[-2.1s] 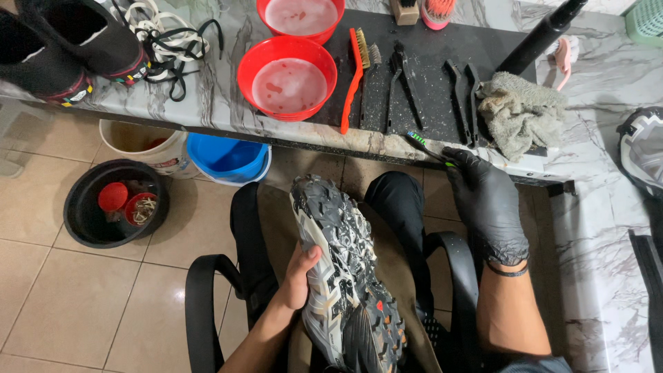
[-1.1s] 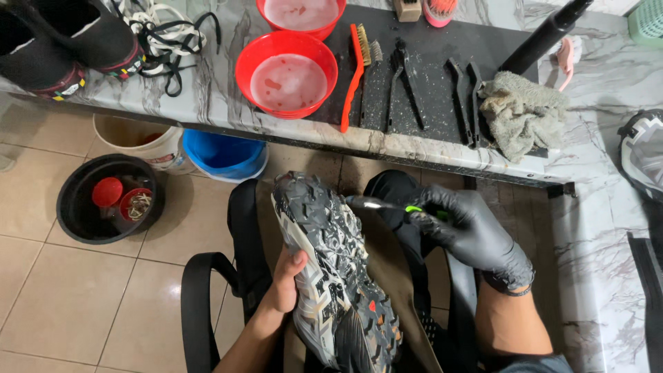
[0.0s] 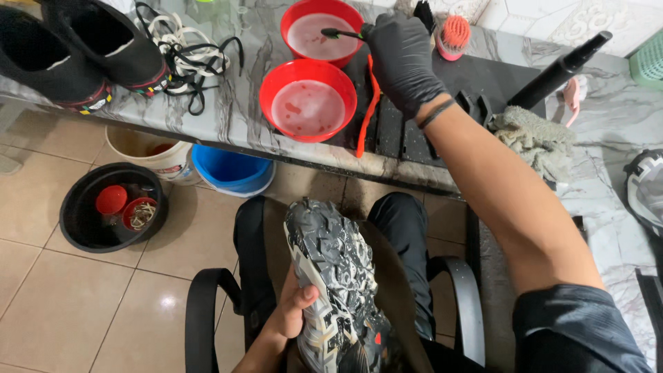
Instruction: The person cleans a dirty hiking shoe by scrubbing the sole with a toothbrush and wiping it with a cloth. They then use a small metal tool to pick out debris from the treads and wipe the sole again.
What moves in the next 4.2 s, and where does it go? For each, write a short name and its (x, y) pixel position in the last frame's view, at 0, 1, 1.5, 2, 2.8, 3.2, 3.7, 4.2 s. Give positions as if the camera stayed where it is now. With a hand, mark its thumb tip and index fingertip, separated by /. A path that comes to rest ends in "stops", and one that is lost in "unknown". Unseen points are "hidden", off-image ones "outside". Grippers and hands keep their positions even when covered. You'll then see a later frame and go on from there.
gray Salomon hiking shoe with soapy black sole: (335, 292) (330, 304) (327, 312) (329, 309) (340, 323) (334, 316) (347, 312) (350, 315)
black and green toothbrush: (363, 37) (390, 182) (387, 185) (396, 221) (404, 204) (405, 197) (394, 224) (413, 213)
left hand: (314, 294)/(317, 251) (306, 318)/(321, 265) (297, 335)/(311, 280) (298, 338)/(314, 288) (324, 351)/(327, 262) (328, 347)/(320, 257) (347, 333)/(347, 285) (350, 341)/(350, 292)
right hand: (384, 43)/(371, 43) (411, 178)/(398, 182) (386, 157)/(408, 186) (394, 182)/(396, 216) (409, 168)/(441, 206) (407, 167)/(442, 202) (389, 190)/(411, 220) (413, 175)/(427, 206)

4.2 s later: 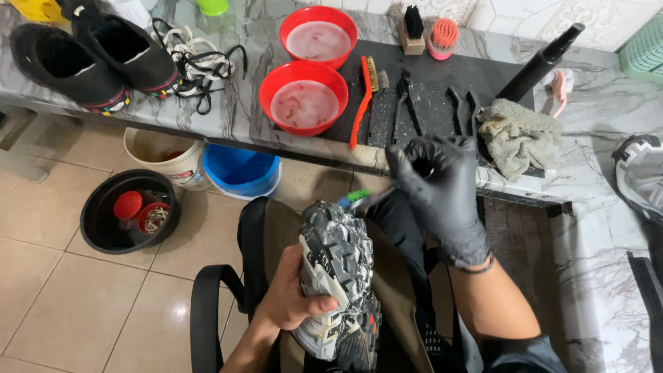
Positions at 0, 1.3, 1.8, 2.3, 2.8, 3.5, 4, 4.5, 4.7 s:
gray Salomon hiking shoe with soapy black sole: (339, 284) (363, 284) (364, 285) (363, 284) (356, 275) (351, 280) (346, 290) (344, 290) (340, 292)
black and green toothbrush: (394, 186) (430, 216) (447, 193) (439, 200) (415, 228) (435, 196) (402, 222) (424, 204) (436, 178)
left hand: (337, 305)/(340, 266) (373, 317)/(376, 240) (373, 322)/(378, 245) (371, 315)/(368, 250) (365, 301)/(369, 240) (351, 301)/(355, 260) (320, 312)/(348, 242) (315, 312)/(340, 245) (311, 311)/(342, 252)
right hand: (392, 152)/(406, 179) (427, 177)/(463, 213) (451, 156)/(471, 193) (432, 169)/(462, 201) (411, 193)/(440, 222) (434, 169)/(456, 201) (396, 180)/(425, 216) (417, 167)/(454, 209) (440, 147)/(455, 175)

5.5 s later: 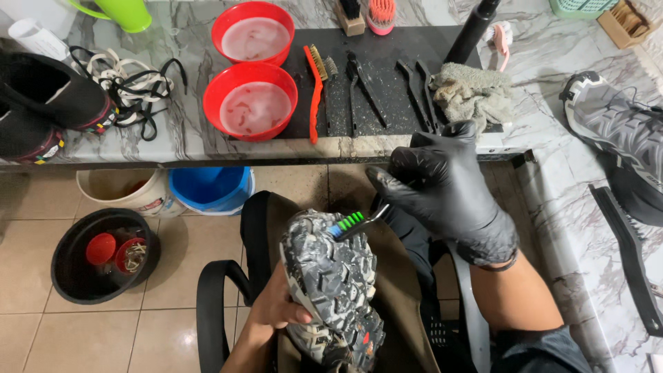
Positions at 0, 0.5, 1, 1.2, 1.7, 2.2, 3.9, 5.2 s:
gray Salomon hiking shoe with soapy black sole: (331, 289) (331, 289) (332, 284) (324, 283) (326, 284) (325, 278) (319, 274) (307, 274)
black and green toothbrush: (392, 202) (390, 203) (400, 194) (404, 192) (378, 215) (397, 201) (396, 196) (380, 221)
left hand: (310, 319)/(316, 240) (311, 321)/(314, 242) (318, 311)/(310, 235) (312, 310)/(301, 230) (314, 321)/(302, 237) (320, 329)/(306, 241) (301, 290)/(303, 233) (289, 308)/(277, 247)
right hand: (374, 175)/(413, 193) (375, 175)/(404, 203) (390, 162)/(437, 193) (389, 168)/(423, 193) (359, 184)/(403, 206) (385, 169)/(424, 195) (375, 175)/(410, 197) (364, 221)/(386, 225)

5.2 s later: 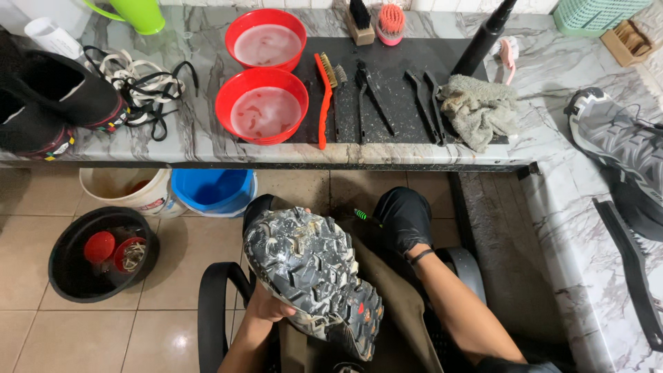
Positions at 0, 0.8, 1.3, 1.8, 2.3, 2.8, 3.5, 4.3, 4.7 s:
gray Salomon hiking shoe with soapy black sole: (312, 278) (313, 279) (317, 271) (326, 258) (311, 266) (342, 284) stops
black and green toothbrush: (384, 227) (429, 218) (458, 212) (305, 34) (304, 85) (404, 169) (406, 193) (393, 179) (383, 205)
left hand: (294, 311)/(283, 250) (298, 308)/(289, 250) (300, 297)/(293, 230) (304, 267)/(305, 226) (281, 272)/(280, 238) (323, 291)/(324, 232) (339, 286)/(340, 246) (344, 283)/(348, 245) (333, 289)/(329, 246)
right hand: (368, 226)/(390, 230) (443, 189)/(438, 205) (458, 223)/(459, 227) (324, 51)/(297, 38) (326, 89)/(296, 79) (404, 155)/(412, 176) (386, 176)/(407, 192) (362, 175)/(389, 185) (365, 177)/(390, 197)

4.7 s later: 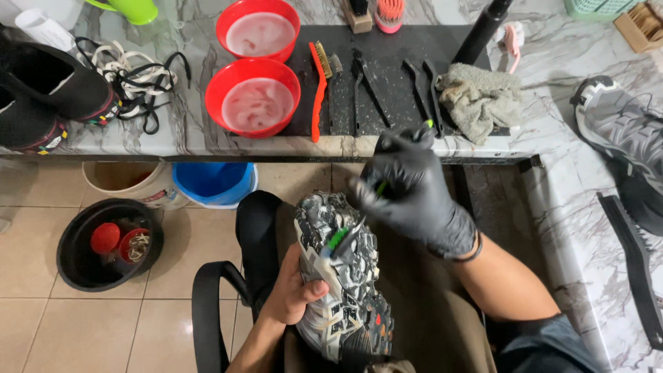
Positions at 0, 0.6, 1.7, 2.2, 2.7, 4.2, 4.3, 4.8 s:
gray Salomon hiking shoe with soapy black sole: (341, 282) (342, 282) (330, 284) (333, 279) (333, 285) stops
black and green toothbrush: (373, 203) (394, 177) (391, 199) (390, 192) (390, 195) (376, 210) (371, 200) (371, 221)
left hand: (325, 287)/(324, 242) (325, 291)/(324, 239) (305, 299)/(305, 228) (309, 294)/(306, 234) (307, 301)/(306, 231) (308, 312)/(313, 241) stops
right hand: (355, 175)/(381, 195) (370, 161)/(395, 183) (375, 173)/(401, 196) (365, 178)/(394, 201) (372, 175)/(394, 200) (364, 169)/(380, 187) (359, 171)/(385, 196) (361, 169)/(382, 194)

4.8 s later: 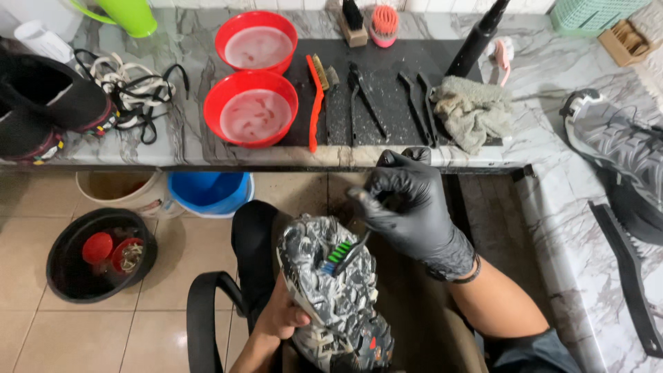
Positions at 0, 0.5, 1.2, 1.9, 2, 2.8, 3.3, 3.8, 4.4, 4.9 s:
gray Salomon hiking shoe with soapy black sole: (333, 295) (313, 241) (329, 235) (329, 242) (309, 250) (251, 240) (230, 227) (225, 235) stops
black and green toothbrush: (371, 228) (385, 227) (417, 241) (405, 260) (378, 272) (303, 51) (292, 52) (339, 135) (348, 266) (349, 264)
left hand: (308, 316)/(309, 245) (287, 241)/(324, 237) (270, 239)/(272, 251) (221, 205)/(212, 204) (251, 209)/(267, 218) (226, 286)/(295, 236) (202, 267)/(268, 220) (225, 293)/(272, 226) (236, 295)/(264, 230) (238, 299)/(269, 231)
right hand: (360, 178)/(381, 202) (370, 311)/(370, 204) (377, 250)/(406, 243) (370, 257)/(379, 232) (345, 266)/(352, 246) (319, 61)/(296, 46) (303, 70)/(274, 55) (358, 157)/(334, 129) (366, 275)/(341, 255) (377, 281)/(348, 259)

